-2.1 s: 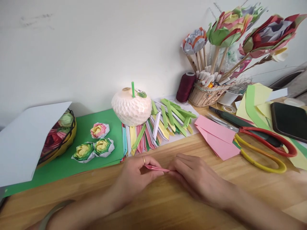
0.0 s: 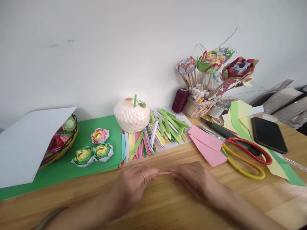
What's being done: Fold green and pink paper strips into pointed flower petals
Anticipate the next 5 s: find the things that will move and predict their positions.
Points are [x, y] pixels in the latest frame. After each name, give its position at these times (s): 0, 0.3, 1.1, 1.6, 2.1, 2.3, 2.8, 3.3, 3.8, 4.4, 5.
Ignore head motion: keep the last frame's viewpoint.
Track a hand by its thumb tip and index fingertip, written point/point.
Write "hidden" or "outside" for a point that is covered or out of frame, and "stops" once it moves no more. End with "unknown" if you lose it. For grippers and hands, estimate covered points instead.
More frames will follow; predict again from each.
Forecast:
narrow folded pink paper petal: [164, 172] [165, 171] [167, 165] [177, 116] [172, 121] stops
rectangular pink paper sheet: [206, 138] [206, 138] [206, 138] [206, 138] [206, 138] [206, 138] [206, 138] [206, 138] [209, 139] [162, 187] [166, 179]
left hand: [153, 174]/[160, 173] [153, 173]/[158, 170] [146, 168]/[146, 179] [148, 169]/[151, 176] [156, 183]/[155, 195] [156, 185]/[153, 199] [157, 190]/[156, 198] [158, 190]/[159, 197] [156, 190]/[158, 197] [157, 201]/[157, 202] [151, 181]/[154, 187]
right hand: [175, 176]/[167, 176] [179, 173]/[174, 174] [187, 174]/[173, 156] [192, 131]/[187, 127] [230, 152]/[223, 153] [229, 161]/[221, 160] [247, 148]/[235, 146] [216, 137]/[217, 130] [216, 137]/[211, 140] [178, 198]/[169, 194] [178, 175]/[177, 175]

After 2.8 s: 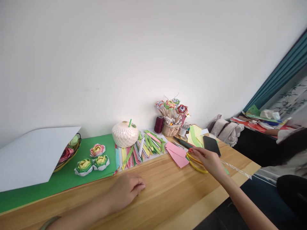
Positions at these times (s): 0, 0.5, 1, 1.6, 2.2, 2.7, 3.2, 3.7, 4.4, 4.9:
rectangular pink paper sheet: [176, 149] [176, 149] [177, 148] [148, 181] [150, 178] [151, 180] [151, 181] [151, 180] [155, 178] [151, 172]
left hand: [144, 184]/[144, 194] [145, 184]/[145, 193] [144, 184]/[145, 192] [145, 188]/[144, 194] [140, 180]/[142, 186] [138, 182]/[140, 188] [138, 184]/[140, 187] [137, 182]/[139, 187] [143, 189]/[153, 183] [142, 185]/[152, 177]
right hand: [193, 150]/[190, 151] [181, 147]/[182, 143] [180, 146]/[178, 150] [158, 184]/[152, 187] [158, 173]/[158, 175] [158, 173]/[159, 176] [158, 173]/[161, 176] [157, 171]/[161, 176] [164, 169]/[162, 170] [156, 201]/[151, 175]

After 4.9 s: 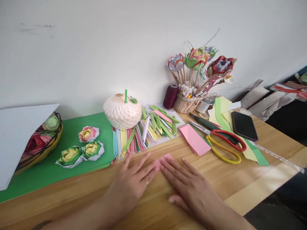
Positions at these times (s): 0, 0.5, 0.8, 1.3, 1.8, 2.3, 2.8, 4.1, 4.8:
rectangular pink paper sheet: [159, 163] [157, 164] [157, 164] [158, 163] [157, 164] [157, 164] [162, 168] [146, 166] [149, 168]
left hand: [147, 178]/[160, 168] [147, 186]/[152, 173] [146, 187]/[151, 174] [147, 189]/[151, 172] [145, 187]/[150, 173] [140, 188]/[150, 176] [146, 180]/[153, 169] [143, 178]/[152, 154] [145, 173]/[153, 161]
right hand: [166, 200]/[159, 167] [176, 176]/[165, 160] [175, 180]/[169, 157] [160, 209]/[158, 171] [179, 172]/[175, 153] [174, 165]/[170, 148] [177, 167]/[172, 169] [151, 175]/[150, 172] [153, 178]/[148, 179]

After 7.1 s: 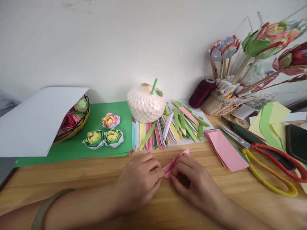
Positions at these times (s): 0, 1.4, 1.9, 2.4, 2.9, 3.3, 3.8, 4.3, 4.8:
rectangular pink paper sheet: [172, 165] [178, 188] [179, 190] [177, 190] [178, 193] [177, 191] [178, 190] [175, 168] [173, 169]
left hand: [163, 173]/[162, 179] [163, 168]/[161, 171] [164, 168]/[162, 171] [164, 169]/[163, 171] [165, 170]/[169, 167] [165, 168]/[162, 171] [163, 165]/[160, 170] [170, 183]/[165, 186] [168, 183]/[164, 187]
right hand: [174, 171]/[177, 182] [174, 165]/[178, 170] [173, 163]/[170, 164] [174, 170]/[170, 171] [173, 171]/[172, 173] [175, 171]/[165, 167] [196, 178]/[188, 185] [181, 183]/[182, 193] [179, 185]/[181, 192]

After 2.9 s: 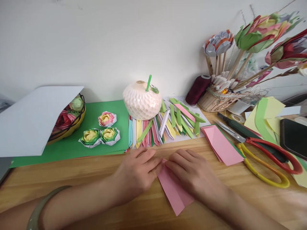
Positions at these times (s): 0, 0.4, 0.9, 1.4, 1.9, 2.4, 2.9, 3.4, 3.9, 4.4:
rectangular pink paper sheet: [174, 187] [174, 186] [174, 185] [171, 164] [170, 165] [169, 164] [168, 164] [168, 163] [168, 160] [180, 184]
left hand: [161, 166]/[165, 162] [161, 164]/[159, 167] [159, 161]/[157, 166] [167, 178]/[162, 181] [165, 179]/[161, 182] [162, 188]/[160, 191] [162, 185]/[158, 190] [163, 188]/[161, 188] [162, 168]/[159, 171] [165, 173]/[169, 170]
right hand: [169, 166]/[168, 169] [172, 166]/[162, 163] [192, 172]/[184, 180] [177, 178]/[178, 187] [176, 180]/[177, 186] [172, 175]/[177, 182] [171, 173]/[175, 180] [173, 171]/[177, 176] [173, 184]/[166, 176] [177, 160]/[179, 167]

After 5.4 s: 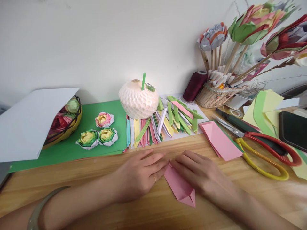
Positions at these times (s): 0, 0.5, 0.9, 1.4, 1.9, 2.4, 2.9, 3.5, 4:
rectangular pink paper sheet: [180, 183] [179, 183] [179, 183] [179, 180] [179, 182] [180, 183] [180, 183] [182, 180] [166, 156]
left hand: [159, 174]/[169, 166] [161, 172]/[169, 166] [161, 173]/[170, 166] [160, 171]/[168, 167] [158, 170]/[167, 166] [157, 170]/[169, 166] [157, 171]/[170, 166] [157, 172]/[166, 169] [161, 173]/[159, 169]
right hand: [176, 169]/[176, 174] [178, 169]/[178, 174] [178, 168]/[176, 171] [174, 156]/[175, 161] [176, 166]/[171, 165] [176, 168]/[177, 173] [176, 168]/[176, 173] [190, 158]/[187, 168] [183, 162]/[171, 153]

